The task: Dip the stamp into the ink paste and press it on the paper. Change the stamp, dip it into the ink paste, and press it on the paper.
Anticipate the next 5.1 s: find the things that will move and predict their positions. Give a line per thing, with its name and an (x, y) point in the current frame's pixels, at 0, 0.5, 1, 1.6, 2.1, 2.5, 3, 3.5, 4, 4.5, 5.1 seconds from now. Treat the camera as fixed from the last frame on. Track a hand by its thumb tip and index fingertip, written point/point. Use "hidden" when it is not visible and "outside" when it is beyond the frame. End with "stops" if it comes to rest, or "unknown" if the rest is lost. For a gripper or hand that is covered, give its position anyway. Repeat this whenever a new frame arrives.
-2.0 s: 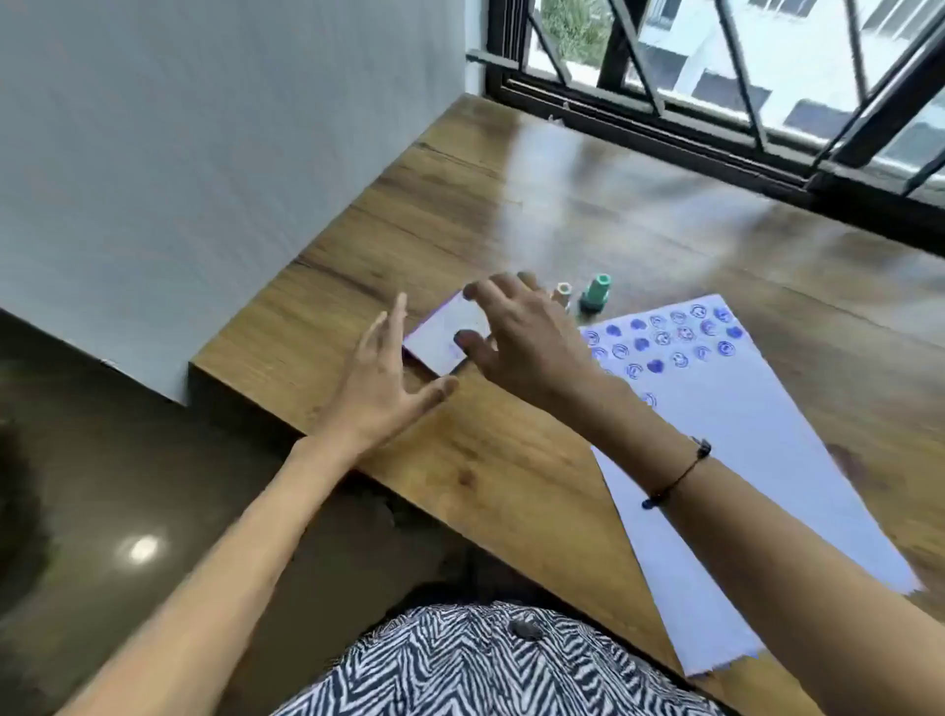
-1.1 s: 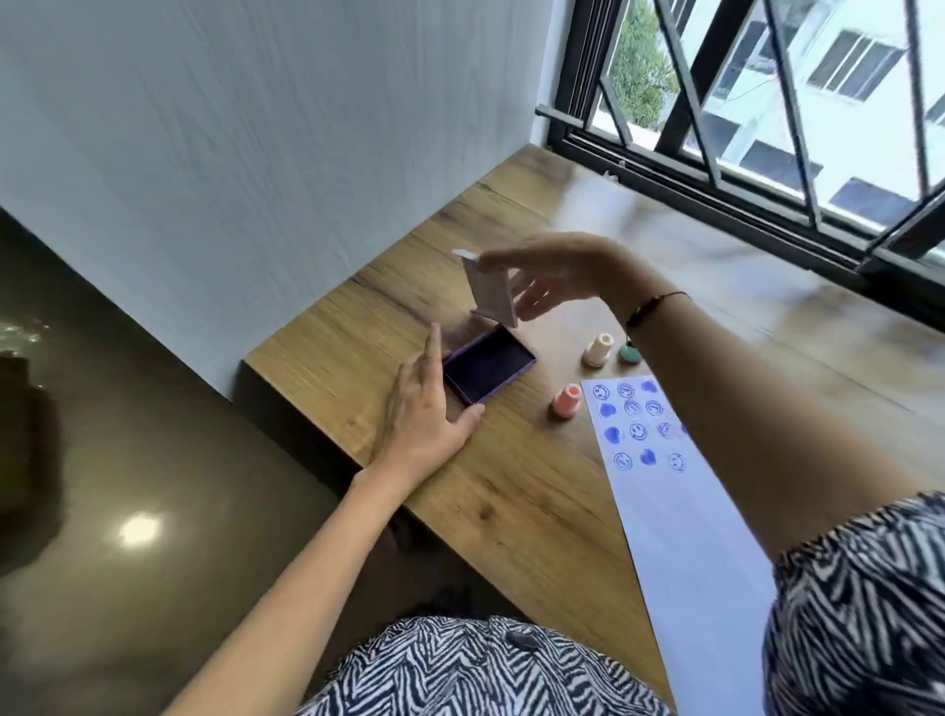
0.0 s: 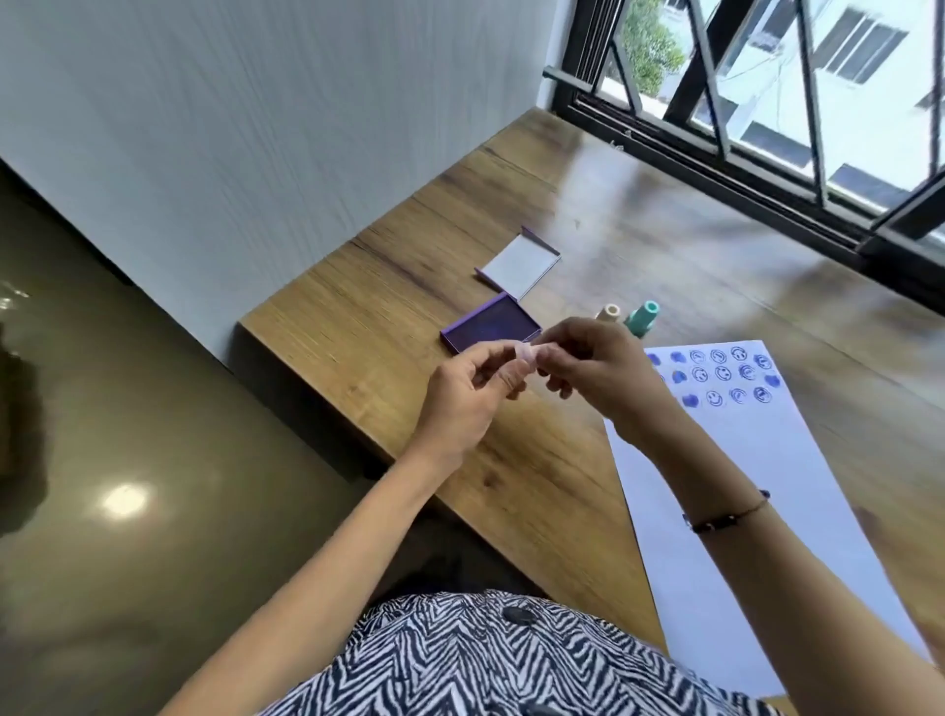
pink stamp: (537, 354) (510, 297) (563, 318) (626, 343) (708, 410) (693, 414) (799, 380) (740, 406) (671, 408) (542, 472) (551, 466)
pink stamp cap: (524, 353) (446, 344) (449, 339) (597, 395) (676, 475) (675, 480) (671, 474) (663, 399) (651, 404) (601, 438) (547, 475)
cream stamp: (608, 314) (608, 314) (608, 314) (608, 314) (608, 314) (608, 314) (608, 314) (608, 314) (608, 314) (608, 314) (594, 329)
cream stamp cap: (598, 331) (598, 331) (598, 331) (598, 331) (598, 331) (598, 331) (598, 331) (598, 331) (598, 331) (598, 331) (554, 338)
left hand: (532, 359)/(532, 344) (452, 345)/(453, 339) (456, 343)/(458, 334) (604, 406)/(601, 384) (700, 490)/(681, 462) (699, 491)/(677, 464) (692, 489)/(677, 466) (674, 412)/(680, 401) (655, 403)/(670, 406) (515, 342)/(528, 381) (523, 359)/(540, 379)
right hand: (538, 351)/(531, 354) (522, 284)/(511, 285) (492, 325)/(491, 324) (634, 338)/(620, 334) (735, 405)/(719, 404) (713, 418)/(702, 415) (810, 388)/(788, 373) (736, 403)/(747, 393) (664, 400)/(672, 397) (552, 458)/(546, 458) (612, 316)/(606, 306)

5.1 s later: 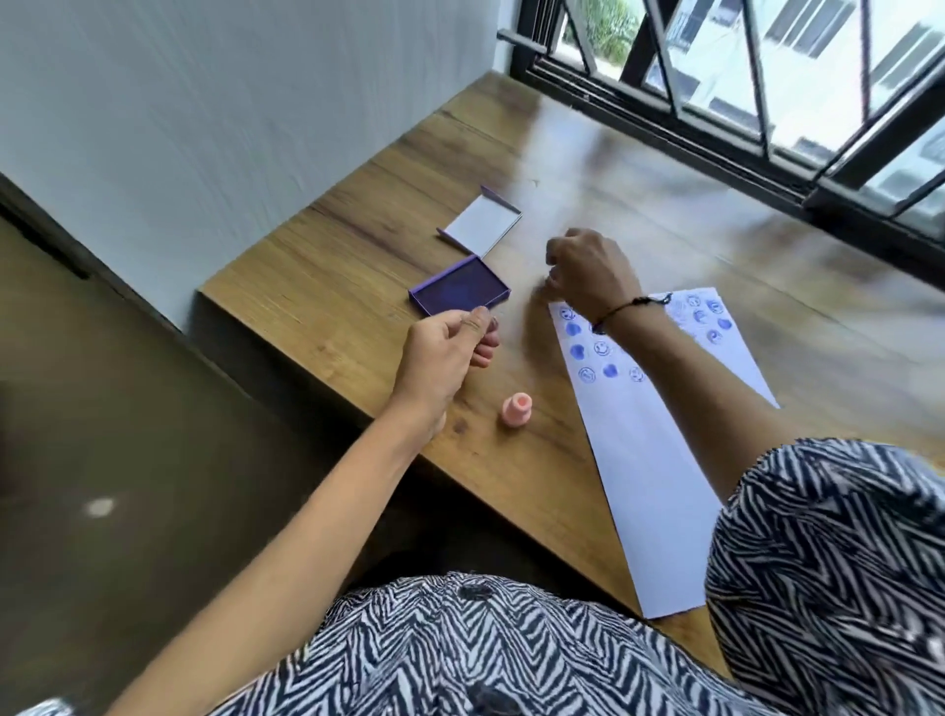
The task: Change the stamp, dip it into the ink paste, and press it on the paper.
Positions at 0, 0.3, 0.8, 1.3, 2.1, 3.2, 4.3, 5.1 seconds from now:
cream stamp: (554, 281) (501, 289) (462, 305) (458, 259) hidden (687, 358) (743, 341) (661, 344)
cream stamp cap: (515, 290) (491, 294) (448, 310) (422, 310) (439, 304) (671, 417) (676, 385) (639, 342)
left hand: (483, 305)/(500, 324) (489, 294)/(492, 294) (446, 311)/(451, 311) (424, 308)/(429, 318) (444, 302)/(448, 302) (699, 411)/(675, 398) (694, 389)/(686, 390) (648, 348)/(645, 350)
right hand: (569, 266)/(564, 257) (500, 297)/(489, 279) (465, 305)/(454, 300) (468, 243)/(457, 243) (464, 282)/(451, 281) (710, 347)/(699, 348) (735, 340)/(743, 333) (666, 341)/(660, 335)

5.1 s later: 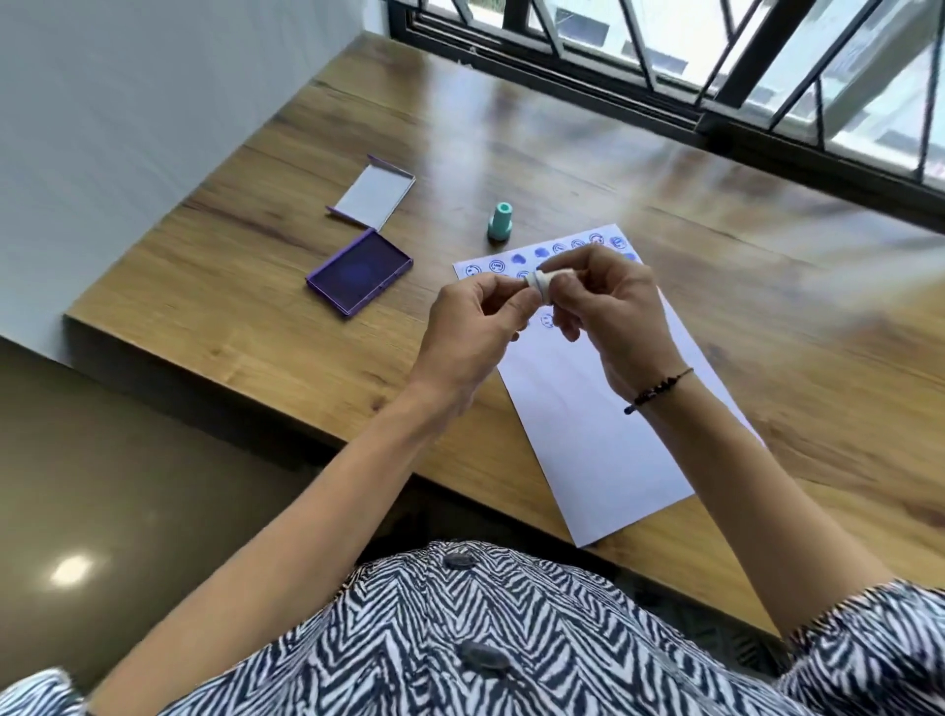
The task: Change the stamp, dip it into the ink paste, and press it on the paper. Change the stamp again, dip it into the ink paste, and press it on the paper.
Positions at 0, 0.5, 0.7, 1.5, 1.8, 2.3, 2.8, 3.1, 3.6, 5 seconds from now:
cream stamp: (551, 283) (469, 350) stops
cream stamp cap: (536, 286) (509, 314) (499, 324) (461, 362) stops
teal stamp: (501, 221) (501, 221) (501, 221) (400, 261) (393, 251) (361, 267) (362, 270) (382, 244) (638, 276) (657, 263)
teal stamp cap: (498, 235) (498, 235) (498, 235) (388, 267) (354, 296) (345, 300) (347, 301) (350, 285) (613, 329) (603, 337)
left hand: (539, 289)/(538, 292) (418, 249)/(418, 264) (402, 263)/(409, 273) (370, 265)/(375, 262) (334, 284)/(343, 294) (334, 298)/(336, 297) (334, 297)/(336, 292) (342, 281)/(349, 274) (617, 335)/(617, 322) (612, 341)/(608, 325)
right hand: (557, 280)/(545, 275) (467, 337)/(458, 335) (447, 352)/(444, 333) (388, 263)/(373, 249) (387, 260)/(370, 249) (355, 250)/(344, 250) (361, 266)/(351, 267) (379, 248)/(363, 242) (647, 275)/(630, 268) (652, 270)/(649, 257)

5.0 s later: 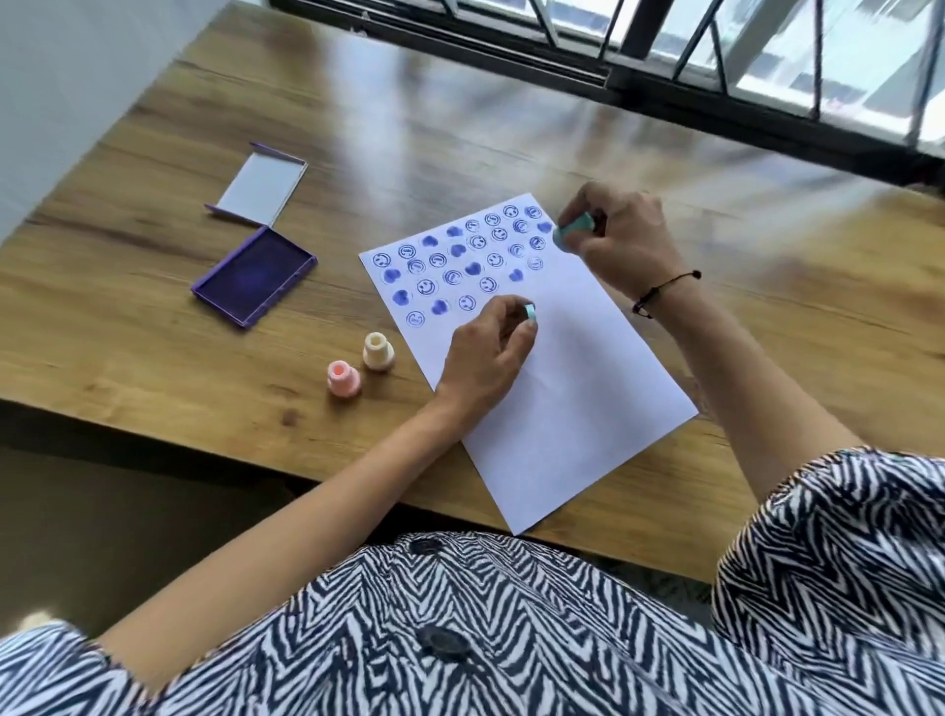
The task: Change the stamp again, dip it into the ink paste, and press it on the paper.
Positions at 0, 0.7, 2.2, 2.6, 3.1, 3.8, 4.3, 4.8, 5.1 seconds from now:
teal stamp: (574, 229) (529, 216) (396, 206) (572, 230) (569, 222) (601, 215) (597, 234) (418, 214) (247, 250)
teal stamp cap: (530, 312) (456, 250) (361, 243) (556, 308) (555, 309) (553, 308) (553, 308) (303, 220) (161, 305)
left hand: (531, 317)/(527, 300) (461, 257)/(466, 248) (361, 244)/(372, 244) (556, 312)/(550, 300) (556, 314)/(548, 299) (553, 314)/(547, 299) (553, 312)/(546, 299) (308, 220)/(320, 214) (168, 305)/(180, 300)
right hand: (564, 238)/(559, 224) (519, 227)/(514, 212) (393, 210)/(386, 201) (567, 235)/(559, 221) (572, 230)/(555, 227) (605, 222)/(583, 209) (601, 244)/(579, 230) (416, 221)/(405, 208) (251, 234)/(239, 242)

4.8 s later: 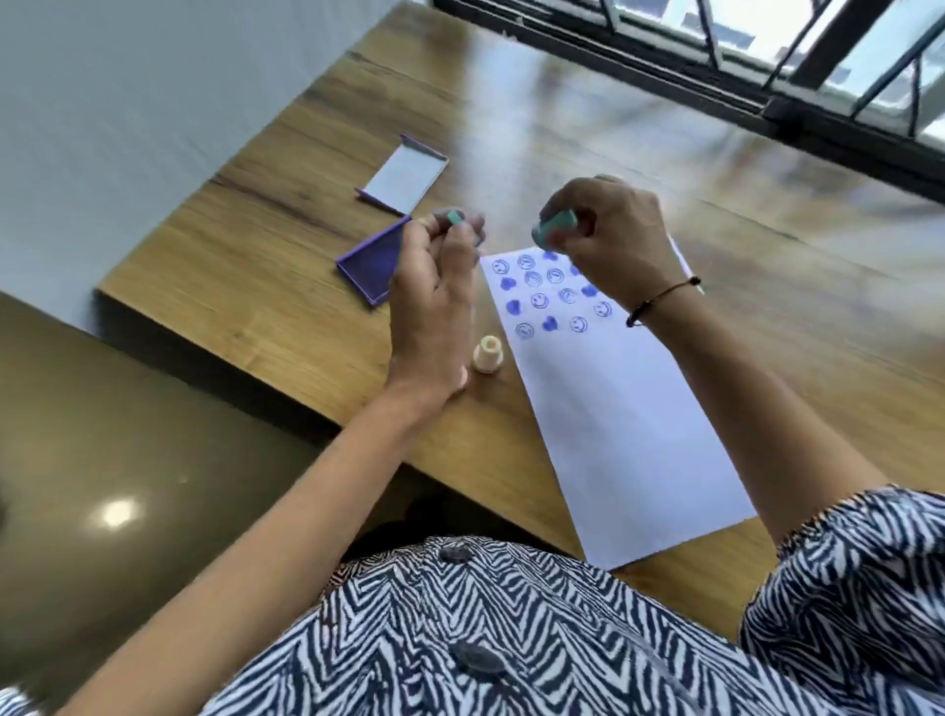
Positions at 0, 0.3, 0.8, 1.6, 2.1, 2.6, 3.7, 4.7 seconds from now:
teal stamp: (555, 227) (384, 237) (369, 264) (374, 253) (384, 257) (553, 247) (533, 351) (582, 317)
teal stamp cap: (456, 220) (312, 276) (329, 280) (336, 277) (336, 279) (561, 362) (567, 425) (534, 328)
left hand: (462, 221)/(472, 216) (315, 277)/(322, 273) (319, 283)/(322, 278) (323, 280)/(322, 274) (324, 282)/(322, 273) (544, 375)/(543, 332) (556, 427)/(559, 409) (524, 325)/(537, 319)
right hand: (552, 234)/(543, 220) (395, 223)/(380, 228) (380, 260)/(374, 255) (383, 245)/(372, 237) (391, 253)/(383, 252) (553, 252)/(539, 243) (537, 353)/(525, 345) (583, 322)/(577, 299)

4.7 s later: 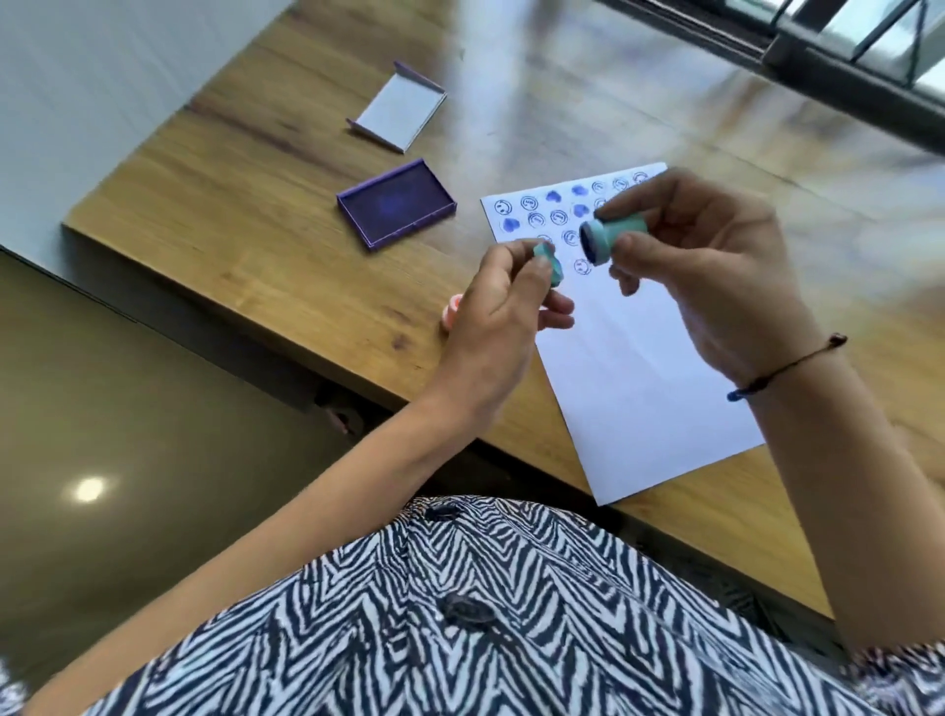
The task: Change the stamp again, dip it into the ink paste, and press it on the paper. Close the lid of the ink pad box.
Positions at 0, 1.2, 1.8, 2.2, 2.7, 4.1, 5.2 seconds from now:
white ink pad lid: (399, 109) (399, 109) (394, 115) (356, 113) (366, 141) (380, 177) (374, 184)
purple ink pad: (396, 204) (396, 204) (396, 204) (396, 204) (396, 204) (351, 190) hidden
teal stamp: (611, 236) (449, 236) stops
teal stamp cap: (548, 263) hidden (453, 246) stops
left hand: (543, 253)/(556, 248) (366, 219)/(375, 193) (309, 186)/(317, 161) (296, 129)/(279, 74) (312, 168)/(316, 164) (397, 223)/(291, 104) (396, 223)/(308, 120)
right hand: (609, 246)/(606, 218) (461, 219)/(452, 217) (356, 120)/(368, 109) (358, 68)/(378, 55) (331, 163)/(370, 79) (343, 201)/(401, 159) (347, 203)/(394, 162)

